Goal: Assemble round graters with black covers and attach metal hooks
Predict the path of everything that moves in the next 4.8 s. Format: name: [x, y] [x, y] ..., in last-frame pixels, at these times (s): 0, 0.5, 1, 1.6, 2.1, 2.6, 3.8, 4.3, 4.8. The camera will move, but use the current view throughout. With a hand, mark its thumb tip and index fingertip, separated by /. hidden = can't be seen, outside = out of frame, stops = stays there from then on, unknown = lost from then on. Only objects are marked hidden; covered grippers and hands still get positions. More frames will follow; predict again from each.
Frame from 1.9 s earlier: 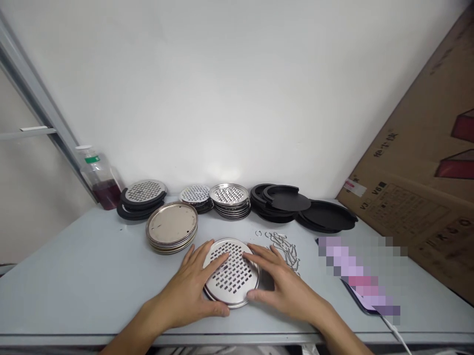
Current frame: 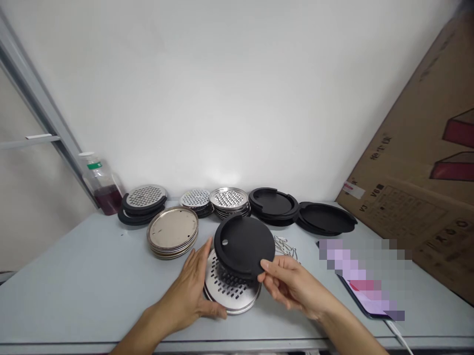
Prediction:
round perforated metal grater: [232, 283] [234, 304] [235, 289] [230, 294] [229, 293] [244, 282] [280, 257] [263, 261] [250, 268]
round black plastic cover: [244, 247] [232, 264] [225, 256] [225, 256] [224, 255] [224, 255] [231, 267] [225, 273] [217, 273]
left hand: [226, 315]/[209, 240] [225, 301]/[218, 264] [220, 284]/[206, 268] [218, 284]/[205, 267] [217, 283]/[205, 266] [217, 281]/[204, 266] [223, 305]/[209, 281] [225, 310]/[212, 282] [224, 311]/[216, 247]
right hand: [260, 257]/[260, 282] [249, 275]/[253, 300] [254, 301]/[256, 261] [230, 334]/[228, 253] [229, 326]/[225, 265] [245, 293]/[247, 244] [294, 239]/[291, 230] [279, 242]/[274, 233] [265, 280]/[261, 241]

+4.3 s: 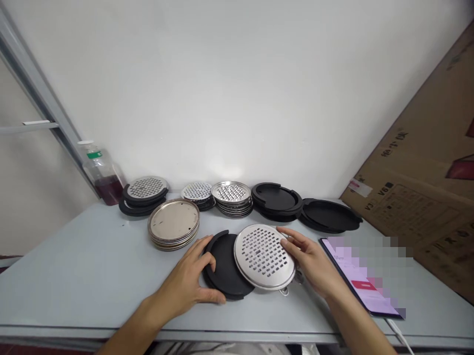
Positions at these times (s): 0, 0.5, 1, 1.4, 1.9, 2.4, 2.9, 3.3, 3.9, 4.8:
round perforated metal grater: [264, 256] [251, 262] [244, 262] [240, 263] [239, 264] [238, 265] [238, 265] [237, 265] [238, 265] [235, 235]
round black plastic cover: [226, 266] [218, 266] [214, 270] [212, 273] [210, 274] [209, 276] [209, 275] [209, 275] [217, 282] [230, 249]
left hand: [224, 303]/[212, 275] [224, 303]/[217, 240] [225, 306]/[226, 251] [225, 305]/[220, 239] [225, 308]/[220, 241] [226, 309]/[220, 241] [225, 308]/[222, 240] [226, 308]/[222, 241] [226, 307]/[232, 261] [207, 258]/[208, 237]
right hand: [281, 238]/[276, 229] [266, 275]/[262, 236] [260, 296]/[254, 242] [256, 295]/[252, 243] [257, 291]/[253, 244] [257, 291]/[252, 244] [254, 291]/[251, 242] [253, 291]/[250, 243] [259, 297]/[249, 248] [251, 237]/[247, 223]

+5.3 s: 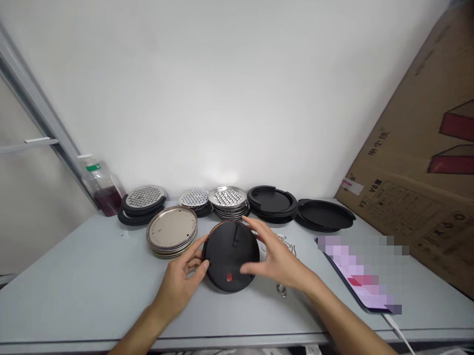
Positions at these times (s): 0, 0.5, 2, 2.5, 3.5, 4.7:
round black plastic cover: [231, 256] [231, 260] [231, 277] stops
small metal hook: hidden hidden hidden hidden [262, 235] [233, 233]
left hand: [207, 260]/[207, 236] [207, 264]/[209, 243] [235, 258]/[239, 241] [234, 259]/[238, 242] [269, 275]/[267, 267] [228, 236]/[229, 241]
right hand: [242, 268]/[243, 218] [243, 299]/[239, 251] [286, 243]/[281, 246] [277, 248]/[278, 254] [268, 235]/[265, 238] [238, 232]/[231, 227]

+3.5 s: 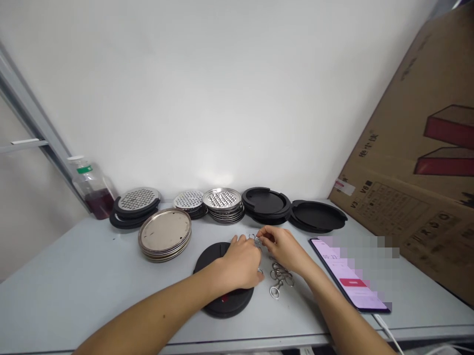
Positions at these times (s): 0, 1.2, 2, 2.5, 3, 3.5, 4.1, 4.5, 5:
small metal hook: [256, 237] [226, 236] [223, 245] [226, 239] [226, 244] [228, 250] [229, 250] [228, 245] [226, 240]
left hand: [262, 277]/[260, 269] [220, 238]/[222, 243] [225, 243]/[223, 252] [223, 240]/[226, 243] [225, 249]/[229, 239] [226, 253]/[235, 245] [227, 251]/[235, 244] [225, 249]/[232, 240] [218, 240]/[225, 232]
right hand: [262, 237]/[258, 240] [231, 234]/[225, 229] [232, 251]/[222, 249] [235, 242]/[229, 246] [234, 245]/[229, 255] [232, 249]/[229, 262] [233, 249]/[231, 264] [234, 245]/[234, 260] [233, 242]/[232, 256]

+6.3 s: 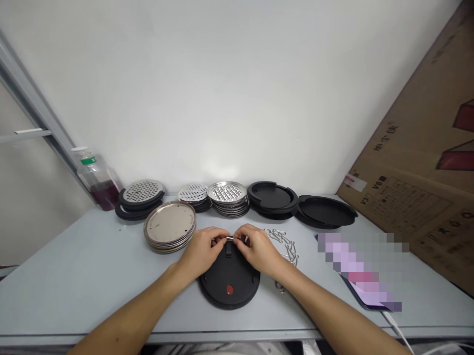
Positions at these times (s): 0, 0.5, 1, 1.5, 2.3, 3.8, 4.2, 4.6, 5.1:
round black plastic cover: [229, 273] [229, 280] [230, 287] stops
small metal hook: [230, 238] [230, 249] [230, 245] stops
left hand: [225, 239]/[232, 237] [224, 249]/[234, 250] [224, 243]/[233, 244] [223, 242]/[232, 241] [222, 243]/[231, 243] [221, 245]/[229, 244] [222, 246]/[229, 247] [224, 247]/[232, 248] [222, 244]/[229, 244]
right hand: [238, 239]/[234, 241] [241, 250]/[237, 253] [239, 247]/[236, 250] [238, 243]/[235, 246] [238, 245]/[232, 248] [241, 248]/[232, 252] [241, 249]/[232, 254] [242, 249]/[233, 252] [240, 244]/[227, 243]

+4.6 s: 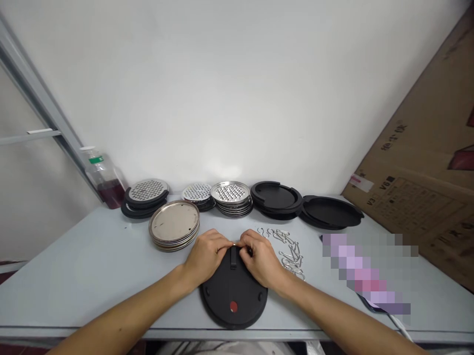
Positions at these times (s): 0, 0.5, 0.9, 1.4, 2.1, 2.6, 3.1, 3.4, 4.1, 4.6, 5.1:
right hand: [246, 248]/[237, 251] [244, 243]/[231, 242] [250, 241]/[233, 235] [239, 243]/[232, 234] [243, 247]/[230, 245] [242, 247]/[231, 249] [242, 248]/[233, 252] [242, 247]/[232, 251] [243, 250]/[236, 257] [245, 249]/[238, 253] [245, 249]/[238, 252]

